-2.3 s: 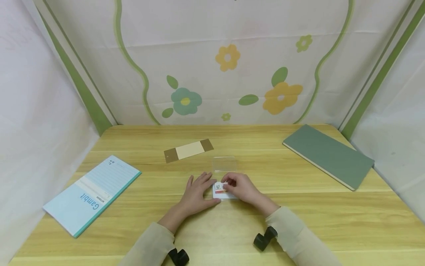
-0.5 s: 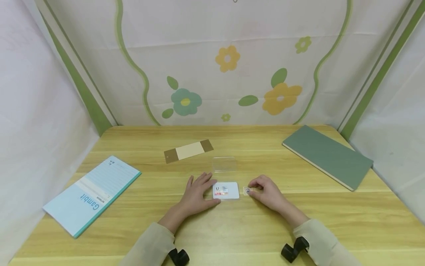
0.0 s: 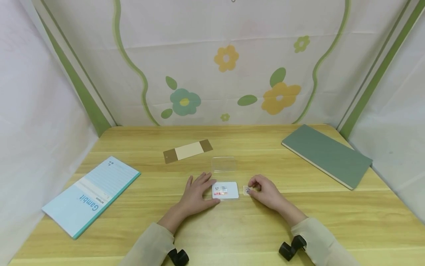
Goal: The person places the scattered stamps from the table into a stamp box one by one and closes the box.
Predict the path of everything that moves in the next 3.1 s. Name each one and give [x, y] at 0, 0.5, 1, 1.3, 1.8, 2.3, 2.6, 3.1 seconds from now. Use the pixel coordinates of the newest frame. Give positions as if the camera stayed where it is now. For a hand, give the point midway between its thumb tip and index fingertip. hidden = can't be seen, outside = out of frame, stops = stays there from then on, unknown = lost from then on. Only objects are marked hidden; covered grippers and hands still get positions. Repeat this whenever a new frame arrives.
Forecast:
small beige stamp: [247, 190] [247, 189] [234, 188] stops
right hand: [250, 191] [245, 186] [232, 186] [231, 187] [231, 188] [238, 178] [239, 165] [233, 163]

